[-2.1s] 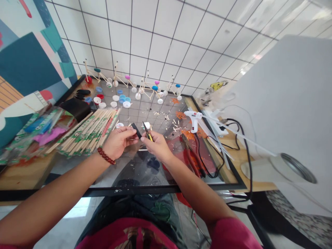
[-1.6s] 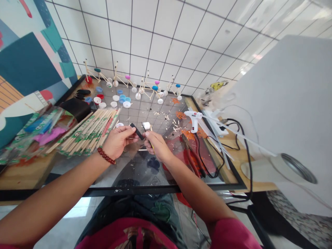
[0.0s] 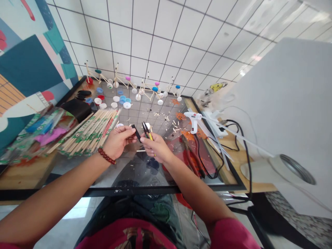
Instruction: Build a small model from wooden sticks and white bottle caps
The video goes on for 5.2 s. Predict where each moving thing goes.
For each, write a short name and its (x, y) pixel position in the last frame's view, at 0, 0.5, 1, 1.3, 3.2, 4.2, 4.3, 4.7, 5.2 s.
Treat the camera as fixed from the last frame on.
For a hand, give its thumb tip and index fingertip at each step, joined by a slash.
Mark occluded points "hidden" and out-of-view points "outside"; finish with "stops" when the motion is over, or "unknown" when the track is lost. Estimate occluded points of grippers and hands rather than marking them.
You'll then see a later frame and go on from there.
flat black strip: (137, 133) (137, 134) (138, 135) (139, 137) (141, 139) (137, 131) (136, 131) (127, 128) (126, 128)
yellow and black cutter: (148, 133) (148, 134) (142, 135) (142, 136) (143, 136) (163, 125) (164, 125) (164, 124) (162, 130)
left hand: (140, 129)/(133, 131) (140, 130)/(136, 132) (141, 132)/(135, 133) (141, 132)/(137, 133) (142, 135)/(137, 136) (137, 129)/(132, 131) (136, 129)/(131, 131) (133, 127)/(126, 122) (130, 133)/(130, 125)
right hand: (139, 138)/(142, 138) (137, 139)/(142, 138) (141, 134)/(142, 143) (140, 134)/(142, 143) (141, 133)/(142, 142) (152, 127)/(154, 130) (154, 127)/(156, 128) (163, 128)/(164, 123) (163, 133)/(164, 135)

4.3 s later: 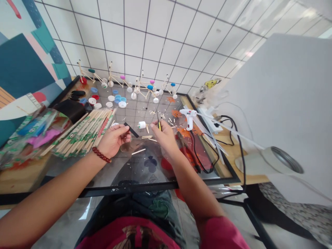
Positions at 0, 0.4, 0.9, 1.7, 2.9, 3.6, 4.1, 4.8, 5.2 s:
flat black strip: (131, 130) (122, 127) (121, 127) hidden hidden hidden hidden hidden hidden
white bottle cap piece with attached stick: (142, 125) (142, 125) (142, 125) (142, 123) (136, 123) (138, 125) (138, 127) (135, 124) (133, 123)
short wooden stick: (147, 136) (147, 136) (147, 136) (147, 136) (146, 137) (145, 134) (144, 132) (142, 128) (141, 127)
left hand: (131, 128)/(126, 130) (128, 125)/(121, 121) (126, 132)/(125, 124) (141, 126)/(142, 120) (140, 123)/(134, 121) (142, 127)/(138, 123) (143, 133)/(138, 124) (141, 131)/(135, 121) (140, 130)/(134, 119)
right hand: (149, 125)/(151, 126) (158, 126)/(160, 121) (158, 131)/(160, 132) (153, 128)/(150, 125) (151, 138)/(148, 139) (149, 136)/(145, 137) (148, 132)/(144, 133) (153, 131)/(149, 125) (152, 134)/(147, 135)

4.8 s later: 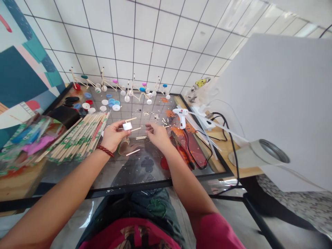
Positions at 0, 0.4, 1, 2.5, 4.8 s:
white bottle cap piece with attached stick: (127, 126) (126, 125) (127, 126) (131, 130) (130, 103)
short wooden stick: (135, 129) (134, 128) (135, 130) (139, 135) (145, 132)
short wooden stick: (141, 138) (141, 138) (143, 131) stops
left hand: (134, 133)/(129, 123) (133, 131)/(127, 121) (133, 133)/(128, 123) (136, 137)/(132, 127) (132, 104)/(129, 104)
right hand: (147, 132)/(143, 127) (146, 134)/(142, 136) (146, 132)/(143, 133) (142, 129)/(144, 131) unknown

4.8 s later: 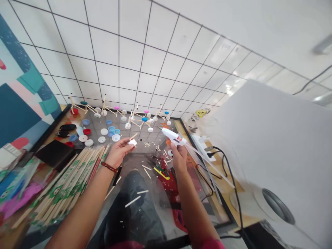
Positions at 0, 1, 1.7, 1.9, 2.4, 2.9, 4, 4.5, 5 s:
white hot glue gun: hidden (152, 149) (152, 150) (153, 150) (153, 150) (152, 150) (156, 147) (168, 142) (180, 138)

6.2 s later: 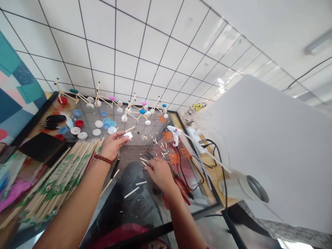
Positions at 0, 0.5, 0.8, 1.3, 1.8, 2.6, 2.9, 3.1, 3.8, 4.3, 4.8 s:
short wooden stick: (145, 165) (138, 140) (135, 142) stops
right hand: (147, 166)/(146, 169) (139, 140)/(138, 139) (134, 142)/(136, 141) (135, 143)/(135, 141) (134, 143)/(135, 141) (135, 142)/(137, 141) stops

